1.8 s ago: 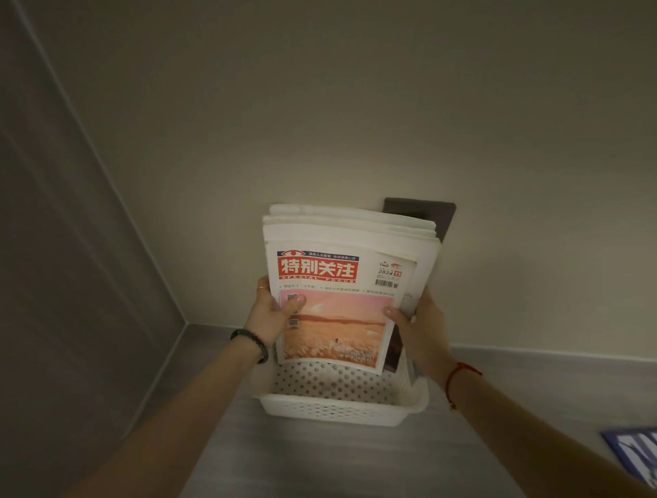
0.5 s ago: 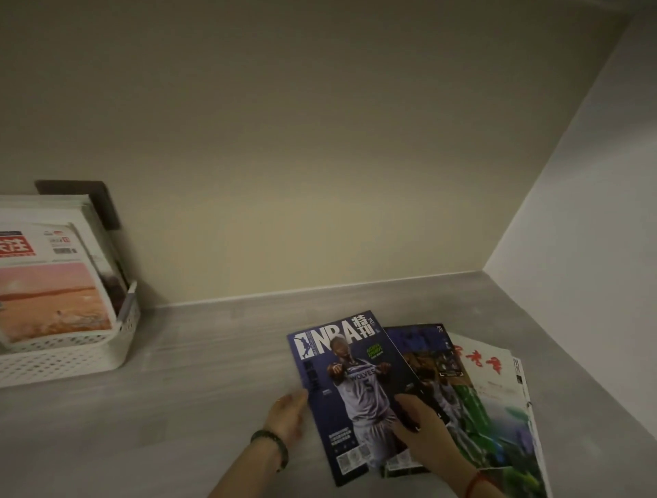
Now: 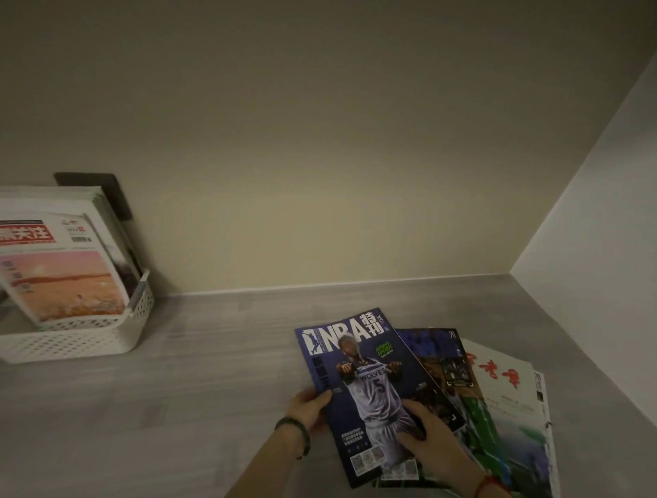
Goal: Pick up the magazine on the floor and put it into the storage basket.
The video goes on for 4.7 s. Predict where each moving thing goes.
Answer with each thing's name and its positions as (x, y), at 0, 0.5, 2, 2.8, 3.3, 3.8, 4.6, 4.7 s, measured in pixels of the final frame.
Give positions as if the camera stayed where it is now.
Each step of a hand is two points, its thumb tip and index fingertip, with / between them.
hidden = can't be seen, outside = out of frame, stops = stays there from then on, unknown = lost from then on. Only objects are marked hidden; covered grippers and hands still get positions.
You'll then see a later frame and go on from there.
dark blue NBA magazine: (370, 395) (345, 347) (98, 257) (86, 272) stops
NBA magazine with green court cover: (452, 395) (452, 395) (452, 395) (452, 395) (452, 395) (420, 408) (290, 326) (239, 301)
left hand: (334, 397)/(332, 397) (291, 362)/(293, 333) outside (43, 310)/(50, 316) (300, 371)/(307, 385) (377, 381)/(387, 392) (205, 342)/(214, 321) (138, 328)/(149, 310)
right hand: (397, 431)/(395, 400) (372, 374)/(393, 343) (109, 261)/(110, 261) (181, 324)/(178, 317) (391, 393)/(392, 383) (448, 431)/(457, 407) (323, 335)/(315, 314) (263, 312)/(250, 296)

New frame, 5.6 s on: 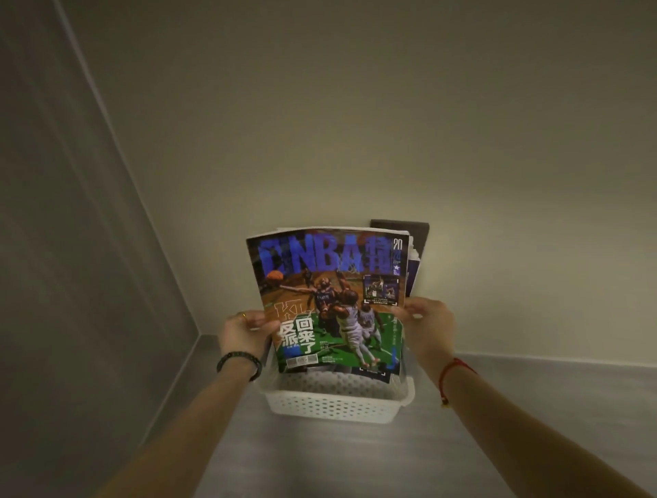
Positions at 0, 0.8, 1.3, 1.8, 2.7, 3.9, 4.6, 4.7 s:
white magazine with green landscape cover: outside outside outside outside outside (342, 312) (324, 320) (324, 320)
left hand: (279, 326)/(270, 319) (318, 352)/(318, 356) outside outside outside (283, 335)/(277, 329) (407, 386)/(397, 376) (474, 426)/(469, 410)
right hand: (392, 307)/(390, 307) (454, 374)/(448, 365) outside outside outside (398, 343)/(394, 347) (556, 457)/(556, 446) outside/(648, 492)

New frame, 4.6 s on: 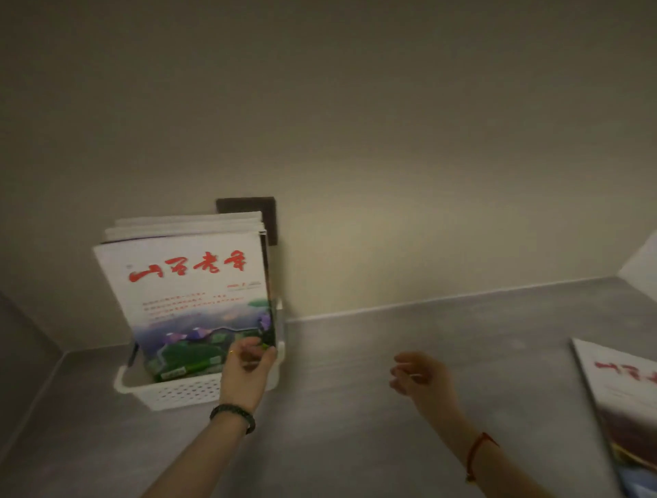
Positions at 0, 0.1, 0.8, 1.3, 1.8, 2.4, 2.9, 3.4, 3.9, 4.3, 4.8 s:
white magazine with brown-yellow landscape cover: (626, 416) (626, 416) outside outside (597, 344) (213, 274) (192, 271) (211, 304) (214, 302) (209, 303) (204, 302)
left hand: (272, 350)/(262, 343) (332, 369)/(329, 358) (635, 406)/outside (640, 419)/(633, 389) (499, 358)/(502, 337) (135, 310)/(128, 306) (134, 309)/(126, 306) (158, 314)/(134, 299) (143, 284)/(153, 285) (169, 331)/(145, 319) (496, 403)/(491, 387)
right hand: (398, 377)/(393, 367) (460, 394)/(455, 384) outside outside (621, 358)/(608, 346) (285, 280)/(284, 277) (260, 263)/(256, 255) (255, 297)/(278, 273) (240, 284)/(261, 264) (279, 315)/(297, 278) (596, 436)/(605, 399)

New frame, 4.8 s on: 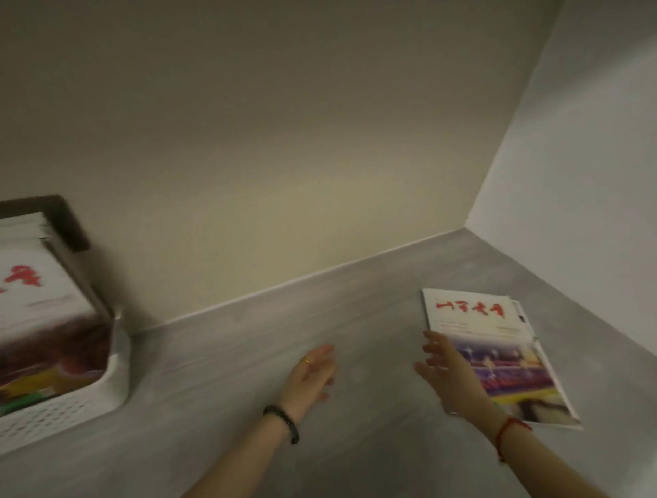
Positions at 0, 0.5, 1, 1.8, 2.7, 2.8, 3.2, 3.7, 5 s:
white magazine with purple night cover: (491, 357) (486, 355) (477, 335) (168, 270) (74, 319) (77, 320) (70, 321) outside outside
white NBA magazine with large 3: hidden hidden hidden hidden hidden hidden hidden (489, 357) (497, 316)
left hand: (330, 362)/(332, 348) (464, 331)/(465, 340) (449, 330)/(453, 309) (30, 323)/(40, 309) outside outside outside (232, 359)/(235, 349) (438, 328)/(439, 311)
right hand: (413, 367)/(420, 335) (509, 387)/(504, 356) (514, 352)/(526, 325) (233, 271)/(226, 259) (93, 308)/(96, 301) (87, 310)/(107, 291) (85, 330)/(102, 291) (370, 361)/(368, 331) (519, 332)/(515, 320)

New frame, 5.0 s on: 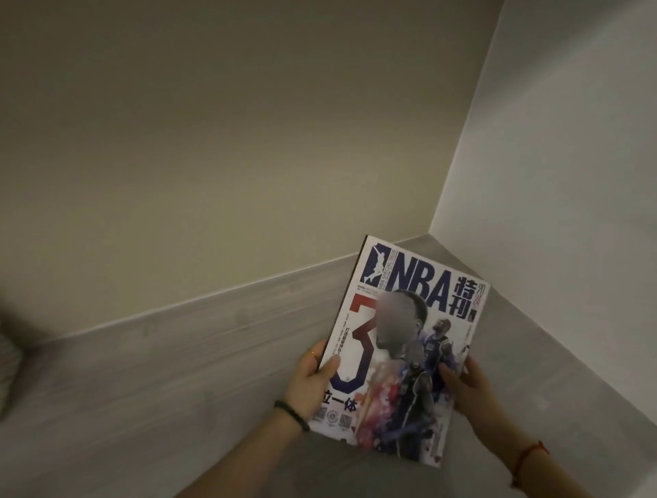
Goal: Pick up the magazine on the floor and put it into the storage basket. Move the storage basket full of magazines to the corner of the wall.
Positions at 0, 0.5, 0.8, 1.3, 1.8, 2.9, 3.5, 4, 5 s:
white NBA magazine with large 3: (398, 349) outside outside outside outside outside outside outside (625, 363)
white plastic storage basket: (8, 370) (8, 370) (8, 370) (8, 370) (8, 370) (8, 370) outside (101, 436) (509, 414)
left hand: (338, 358)/(343, 338) outside outside outside outside outside outside (55, 446)/(20, 442) (544, 420)/(467, 380)
right hand: (438, 365)/(438, 350) (133, 301)/(113, 298) outside outside outside outside outside (38, 349)/(68, 314) (645, 364)/outside

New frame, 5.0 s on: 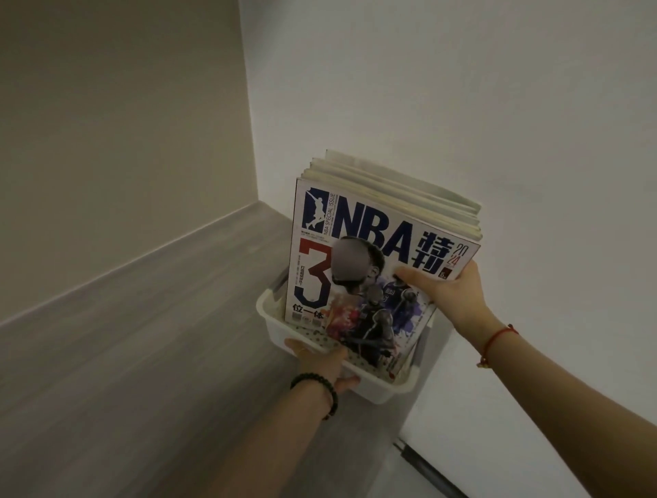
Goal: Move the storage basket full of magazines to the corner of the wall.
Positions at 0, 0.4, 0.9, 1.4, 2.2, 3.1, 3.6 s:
white NBA magazine with large 3: (370, 277) (410, 263) (429, 253) (429, 253) (427, 250) (431, 244) (428, 249)
white plastic storage basket: (337, 354) (367, 335) (388, 322) stops
left hand: (351, 350)/(291, 339) (384, 332)/(328, 317) (403, 316)/(346, 303) (380, 244)/(327, 215) (411, 156)/(398, 178) (403, 146)/(403, 133) (389, 145)/(394, 138)
right hand: (397, 272)/(413, 247) (437, 259)/(455, 237) (456, 245)/(474, 228) (454, 252)/(495, 231) (459, 262)/(486, 238) (538, 193)/(558, 174) (554, 212)/(545, 196)

